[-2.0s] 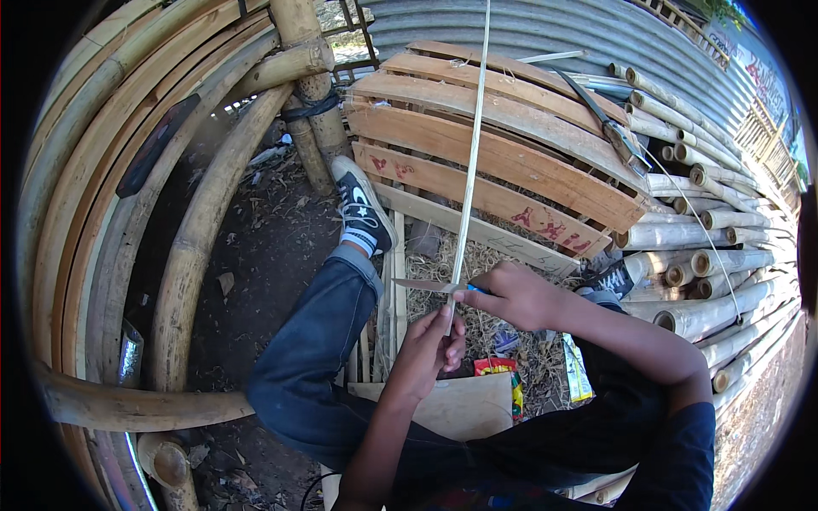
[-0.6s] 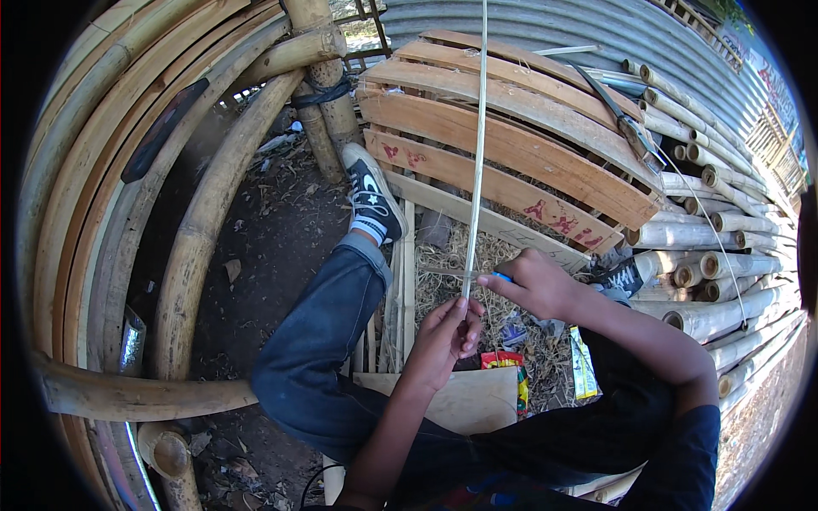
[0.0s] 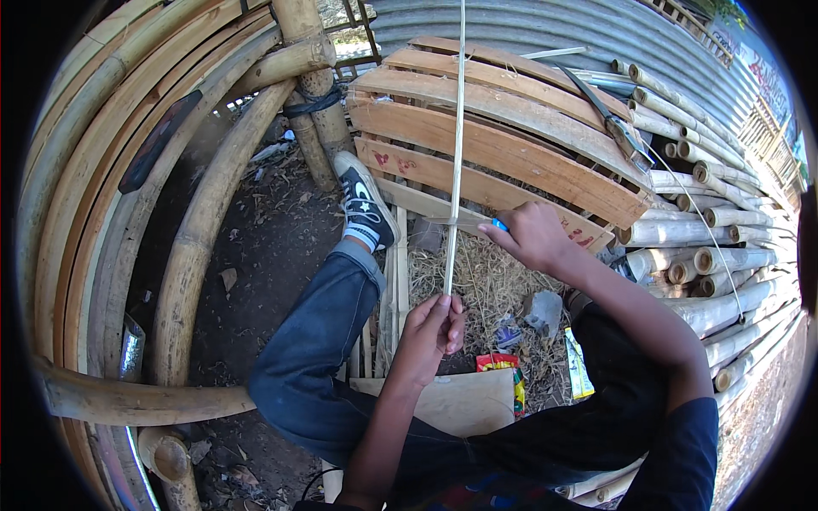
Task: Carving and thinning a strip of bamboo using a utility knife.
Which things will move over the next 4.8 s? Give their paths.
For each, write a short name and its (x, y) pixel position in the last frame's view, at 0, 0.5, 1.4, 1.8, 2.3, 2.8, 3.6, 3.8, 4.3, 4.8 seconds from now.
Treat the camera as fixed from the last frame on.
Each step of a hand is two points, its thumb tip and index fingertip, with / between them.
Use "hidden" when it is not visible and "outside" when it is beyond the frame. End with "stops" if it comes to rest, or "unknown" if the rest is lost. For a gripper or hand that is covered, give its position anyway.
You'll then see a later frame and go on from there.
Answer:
long thin bamboo strip: (459, 151) (451, 157) (458, 148) (455, 140) (456, 130) (460, 131) (451, 150) (448, 147) (445, 155) (446, 159)
blue-handled knife: (486, 224) (469, 258) (460, 282) (458, 280) (485, 200) (454, 271) (477, 236) (469, 247) (463, 247) (438, 298)
left hand: (445, 293)/(460, 308) (445, 311)/(457, 325) (459, 296)/(467, 311) (457, 289)/(464, 303) (445, 279)/(453, 293) (431, 273)/(435, 293) (433, 288)/(444, 312) (434, 271)/(448, 293) (437, 295)/(456, 299) (427, 300)/(441, 312)
right hand: (474, 236)/(506, 250) (463, 264)/(497, 277) (459, 279)/(490, 283) (455, 280)/(481, 292) (468, 218)/(499, 228) (447, 277)/(462, 283) (471, 243)/(503, 258) (465, 257)/(495, 266) (456, 253)/(489, 270) (434, 302)/(467, 306)

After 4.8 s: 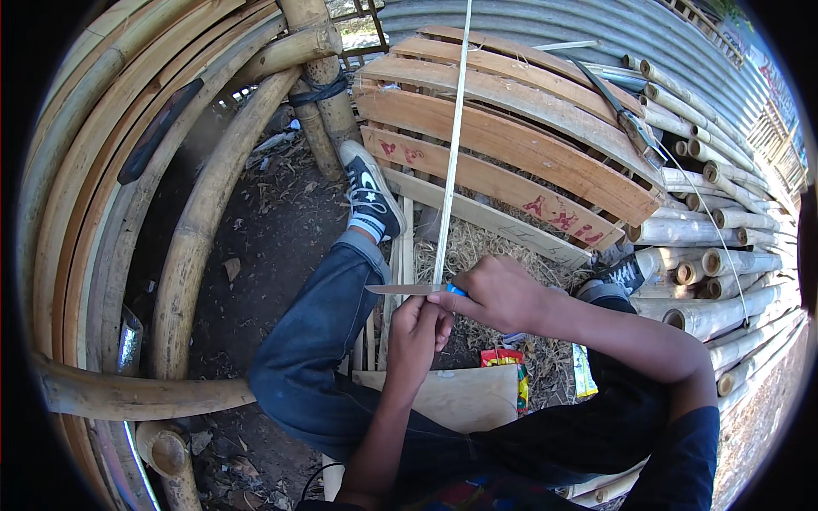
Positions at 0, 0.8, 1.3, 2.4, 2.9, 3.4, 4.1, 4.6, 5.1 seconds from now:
long thin bamboo strip: (455, 147) (454, 133) (460, 143) (464, 150) (457, 154) (454, 158) (459, 146) (480, 156) (478, 156)
blue-handled knife: (445, 290) (449, 263) (448, 261) (494, 210) (482, 239) (516, 205) (467, 271) (486, 253) (470, 252)
left hand: (434, 292)/(448, 305) (436, 268)/(452, 275) (450, 298)/(450, 307) (448, 298)/(461, 314) (450, 307)/(457, 324) (451, 312)/(468, 311) (448, 279)/(460, 295) (460, 298)/(466, 318) (456, 301)/(461, 321)
right hand: (441, 294)/(475, 299) (443, 270)/(480, 282) (448, 253)/(487, 262) (483, 233)/(514, 245) (477, 250)/(510, 259) (509, 210)/(536, 228) (465, 278)/(498, 283) (479, 271)/(513, 273) (463, 269)/(497, 271)

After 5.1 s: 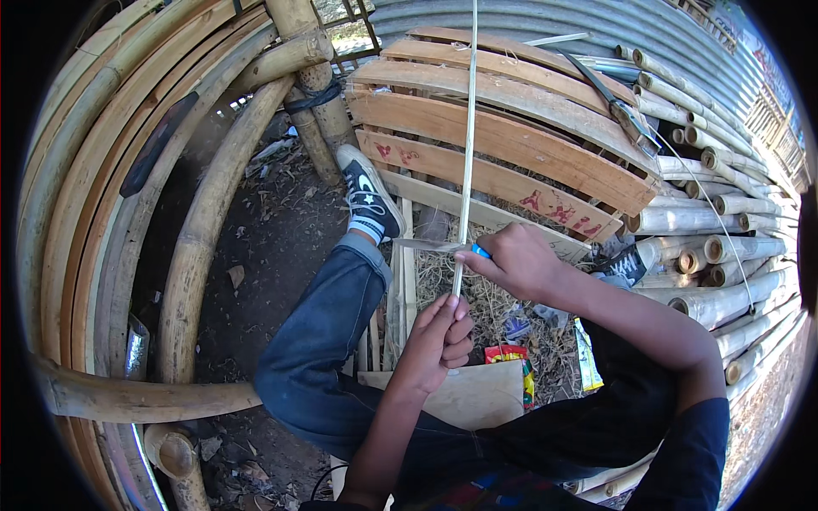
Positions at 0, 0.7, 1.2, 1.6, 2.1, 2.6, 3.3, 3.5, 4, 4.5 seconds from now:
long thin bamboo strip: (469, 153) (479, 176) (501, 152) (501, 154) (497, 157) (502, 160) (503, 161) (500, 161) (473, 154) (458, 155)
blue-handled knife: (467, 249) (521, 174) (479, 247) (523, 201) (496, 235) (476, 259) (478, 273) (501, 216) (476, 260) (465, 266)
left hand: (454, 298)/(460, 318) (462, 331)/(466, 352) (463, 314)/(456, 314) (458, 320)/(452, 318) (461, 321)/(459, 327) (455, 326)/(449, 327) (451, 313)/(454, 331) (455, 317)/(459, 336) (450, 299)/(457, 318) (451, 298)/(457, 317)
right hand: (460, 266)/(495, 267) (509, 192)/(535, 214) (472, 257)/(515, 268) (511, 204)/(542, 228) (493, 229)/(523, 248) (474, 263)/(520, 270) (477, 269)/(519, 270) (488, 229)/(521, 242) (471, 277)/(508, 262) (454, 280)/(492, 271)

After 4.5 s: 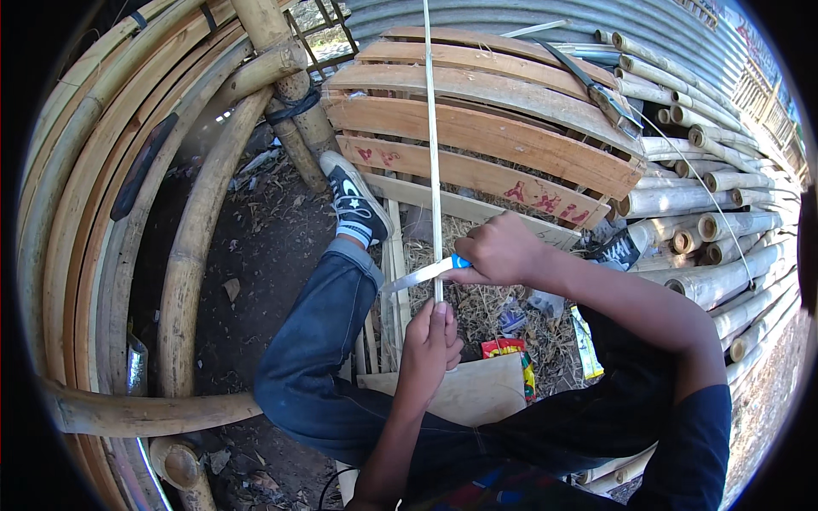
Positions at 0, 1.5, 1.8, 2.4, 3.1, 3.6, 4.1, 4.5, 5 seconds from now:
long thin bamboo strip: (433, 153) (459, 162) (456, 153) (454, 171) (444, 161) (463, 162) (459, 160) (459, 170) (453, 168)
blue-handled knife: (450, 263) (495, 198) (457, 283) (477, 200) (459, 244) (457, 285) (466, 278) (471, 210) (456, 278)
left hand: (436, 295)/(445, 315) (440, 329)/(447, 351) (427, 309)/(426, 332) (423, 338)/(418, 362) (423, 323)/(422, 346) (432, 327)/(430, 350) (443, 329)/(446, 355) (440, 344)/(440, 369) (426, 346)/(426, 372)
right hand: (439, 278)/(477, 266) (491, 198)/(517, 220) (457, 284)/(492, 280) (467, 223)/(501, 234) (456, 259)/(490, 257) (452, 292)/(488, 278) (466, 285)/(501, 279) (467, 206)/(502, 226) (457, 287)/(493, 267)

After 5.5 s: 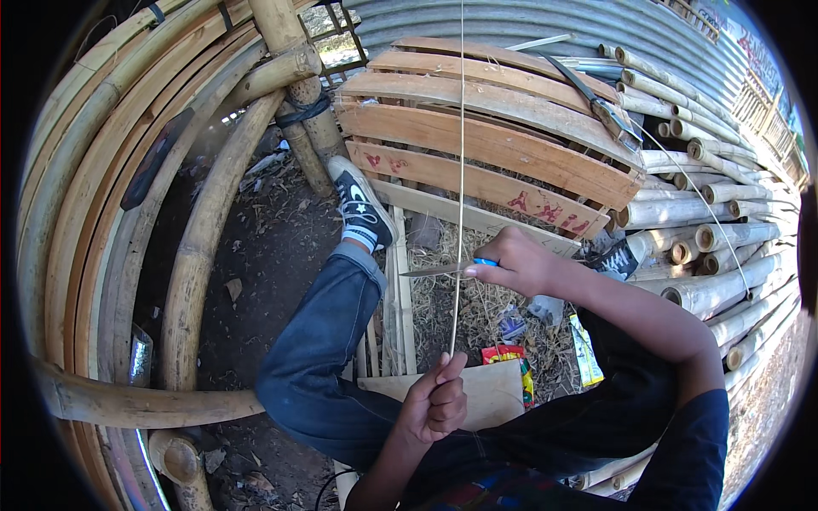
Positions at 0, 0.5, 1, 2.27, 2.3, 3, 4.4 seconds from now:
long thin bamboo strip: (461, 179) (469, 194) (480, 202) (482, 204) (482, 204) (480, 196) (438, 162)
blue-handled knife: (468, 266) (493, 205) (512, 166) (519, 147) (519, 152) (519, 160) (480, 168)
left hand: (443, 356)/(437, 381) (446, 382)/(443, 408) (448, 399)/(445, 423) (449, 407)/(446, 431) (449, 407)/(446, 431) (447, 398)/(445, 422) (438, 324)/(447, 341)
right hand: (470, 261)/(500, 262) (484, 218)/(517, 229) (499, 179)/(531, 202) (497, 168)/(525, 188) (500, 172)/(528, 194) (508, 171)/(535, 187) (461, 194)/(498, 206)

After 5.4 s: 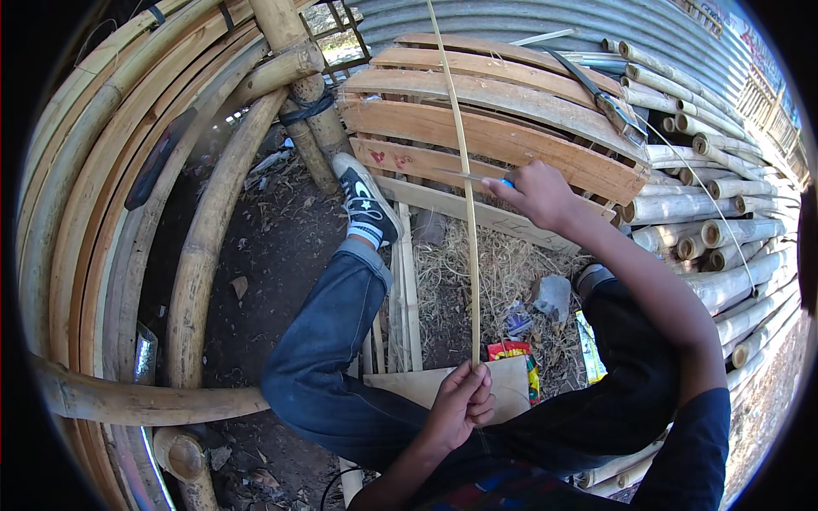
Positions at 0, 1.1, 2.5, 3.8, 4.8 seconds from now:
long thin bamboo strip: (468, 184) (430, 181) (446, 197) (428, 192) (456, 202)
blue-handled knife: (495, 181) (469, 239) (462, 259) (460, 261) (472, 222)
left hand: (475, 362)/(483, 377) (446, 351)/(454, 385) (443, 364)/(449, 403) (430, 355)/(431, 394) (451, 376)/(453, 417)
right hand: (480, 196)/(520, 210) (463, 240)/(501, 250) (457, 266)/(497, 265) (455, 275)/(493, 265) (462, 233)/(498, 245)

